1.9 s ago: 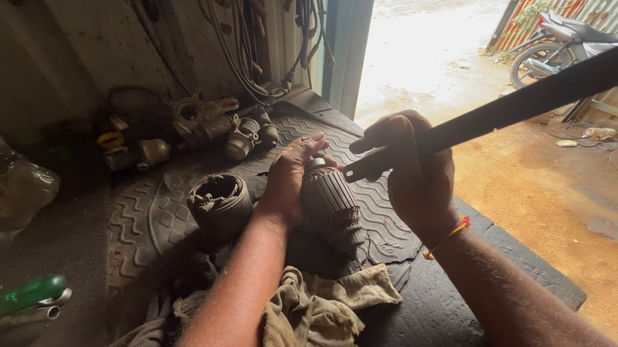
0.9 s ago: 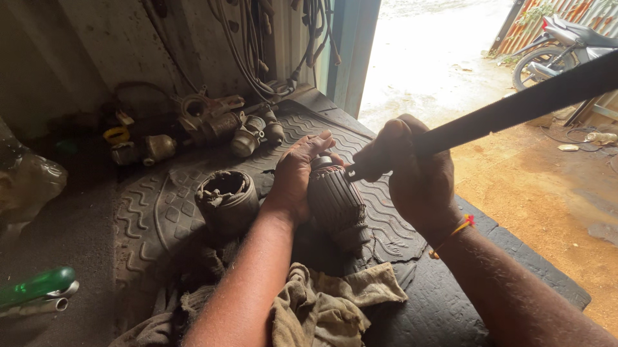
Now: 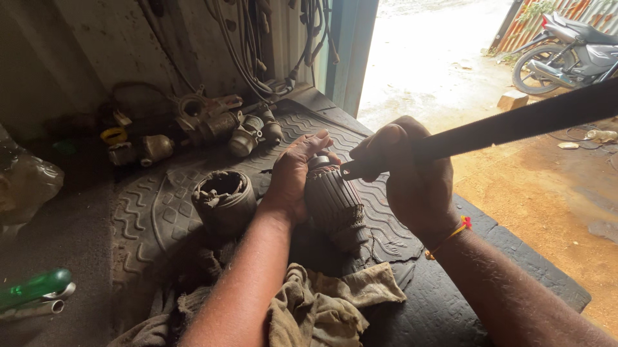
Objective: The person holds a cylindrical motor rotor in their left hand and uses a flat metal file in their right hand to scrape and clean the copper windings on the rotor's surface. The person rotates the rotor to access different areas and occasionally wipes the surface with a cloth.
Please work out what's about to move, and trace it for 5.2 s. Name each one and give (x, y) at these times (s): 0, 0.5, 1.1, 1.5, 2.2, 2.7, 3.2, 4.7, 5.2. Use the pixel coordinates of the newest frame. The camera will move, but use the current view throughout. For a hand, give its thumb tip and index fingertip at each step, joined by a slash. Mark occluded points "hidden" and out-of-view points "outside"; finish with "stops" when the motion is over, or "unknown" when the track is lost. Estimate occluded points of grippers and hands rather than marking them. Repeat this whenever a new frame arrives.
grooved cylindrical motor rotor: (335, 202) (338, 204) (334, 203) (334, 200) (332, 210) (338, 207) (334, 201) (309, 213) (311, 216)
long flat dark metal file blade: (481, 134) (489, 136) (490, 119) (465, 99) (484, 148) (494, 126) (476, 134) (431, 127) (451, 119)
left hand: (320, 132)/(328, 137) (323, 132)/(328, 139) (320, 131)/(327, 137) (321, 128)/(327, 135) (319, 140)/(326, 146) (324, 136)/(332, 142) (320, 134)/(328, 137) (295, 146)/(301, 150) (298, 152)/(309, 148)
right hand: (394, 125)/(372, 148) (396, 125)/(376, 144) (393, 123)/(374, 153) (401, 127)/(389, 158) (390, 133)/(368, 153) (390, 130)/(371, 164) (399, 125)/(376, 155) (363, 147)/(350, 182) (372, 148)/(356, 183)

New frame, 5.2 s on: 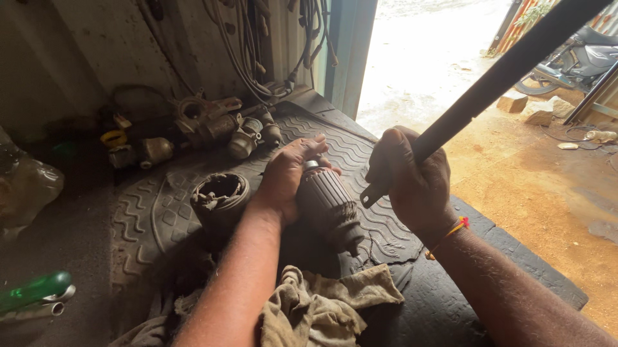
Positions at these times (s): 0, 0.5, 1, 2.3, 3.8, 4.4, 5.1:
long flat dark metal file blade: (480, 97) (476, 136) (481, 131) (489, 120) (494, 104) (491, 114) (503, 87)
left hand: (316, 139)/(325, 136) (310, 130)/(318, 137) (315, 126)/(321, 134) (318, 125)/(325, 134) (322, 125)/(325, 134) (319, 124)/(326, 135) (331, 135)/(334, 141)
right hand: (397, 129)/(378, 167) (411, 119)/(383, 144) (392, 116)/(368, 138) (406, 112)/(385, 137) (413, 114)/(391, 147) (402, 114)/(376, 148) (401, 126)/(383, 162)

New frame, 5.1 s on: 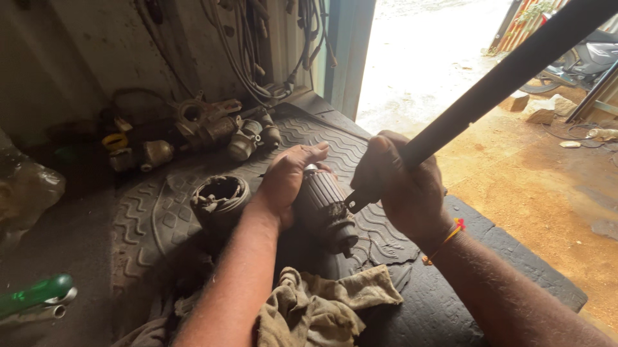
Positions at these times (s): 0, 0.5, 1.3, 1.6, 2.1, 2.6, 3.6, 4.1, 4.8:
grooved cylindrical motor rotor: (325, 205) (343, 200) stops
long flat dark metal file blade: (476, 104) (493, 119) (476, 138) (474, 136) (483, 103) (476, 137) (483, 127) (480, 134) (485, 105)
left hand: (321, 145)/(325, 150) (327, 132)/(325, 132) (321, 136)/(319, 134) stops
right hand: (384, 139)/(368, 173) (420, 116)/(393, 147) (385, 121)/(366, 144) (382, 122)/(364, 146) (406, 115)/(383, 150) (388, 119)/(365, 142) (394, 118)/(376, 147) (391, 119)/(370, 141) (393, 119)/(376, 152)

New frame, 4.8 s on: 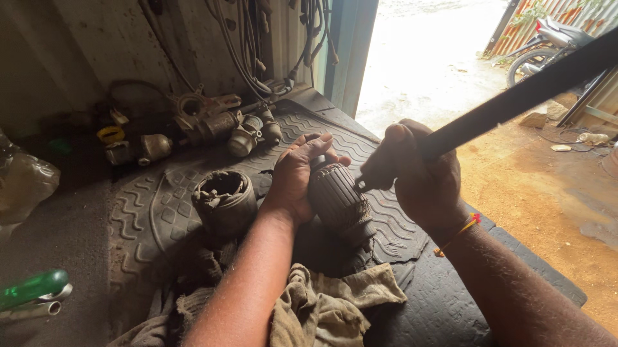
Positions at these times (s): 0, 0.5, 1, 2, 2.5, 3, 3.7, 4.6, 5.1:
long flat dark metal file blade: (488, 116) (486, 103) (481, 96) (482, 143) (485, 111) (486, 141) (482, 132) (477, 109) (471, 102)
right hand: (398, 126)/(380, 157) (401, 123)/(387, 160) (393, 138)/(381, 177) (393, 129)/(372, 151) (391, 132)/(376, 167) (400, 129)/(380, 155) (396, 129)/(372, 161) (391, 138)/(372, 172) (384, 143)/(372, 171)

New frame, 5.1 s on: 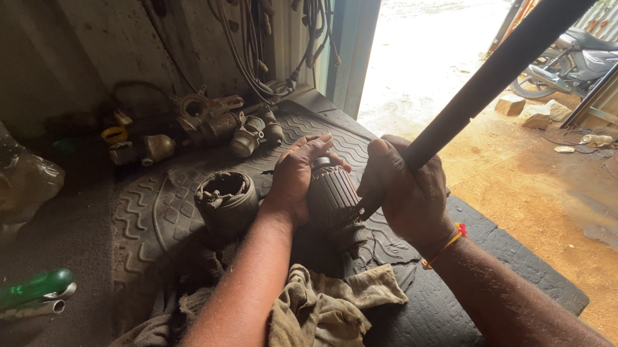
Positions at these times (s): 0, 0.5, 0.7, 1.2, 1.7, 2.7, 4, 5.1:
long flat dark metal file blade: (468, 102) (472, 106) (482, 135) (481, 144) (479, 149) (470, 126) (475, 135) (481, 129)
right hand: (382, 143)/(370, 171) (390, 140)/(371, 173) (405, 132)/(377, 162) (402, 130)/(378, 155) (392, 131)/(371, 152) (391, 129)/(372, 162) (400, 129)/(374, 158) (405, 129)/(381, 157)

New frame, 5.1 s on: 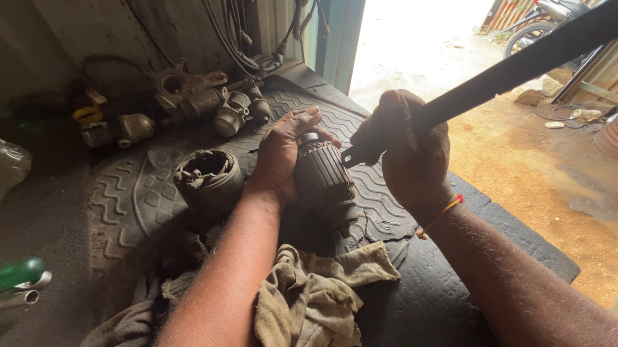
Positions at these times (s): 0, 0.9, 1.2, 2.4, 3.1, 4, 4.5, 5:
long flat dark metal file blade: (476, 91) (451, 95) (446, 97) (396, 65) (410, 63) (381, 70) (378, 69) (363, 80)
right hand: (396, 93)/(371, 126) (393, 94)/(371, 124) (391, 95)/(372, 126) (367, 58)/(352, 91) (368, 61)/(351, 94) (348, 80)/(341, 116) (342, 80)/(343, 115) (337, 91)/(335, 121)

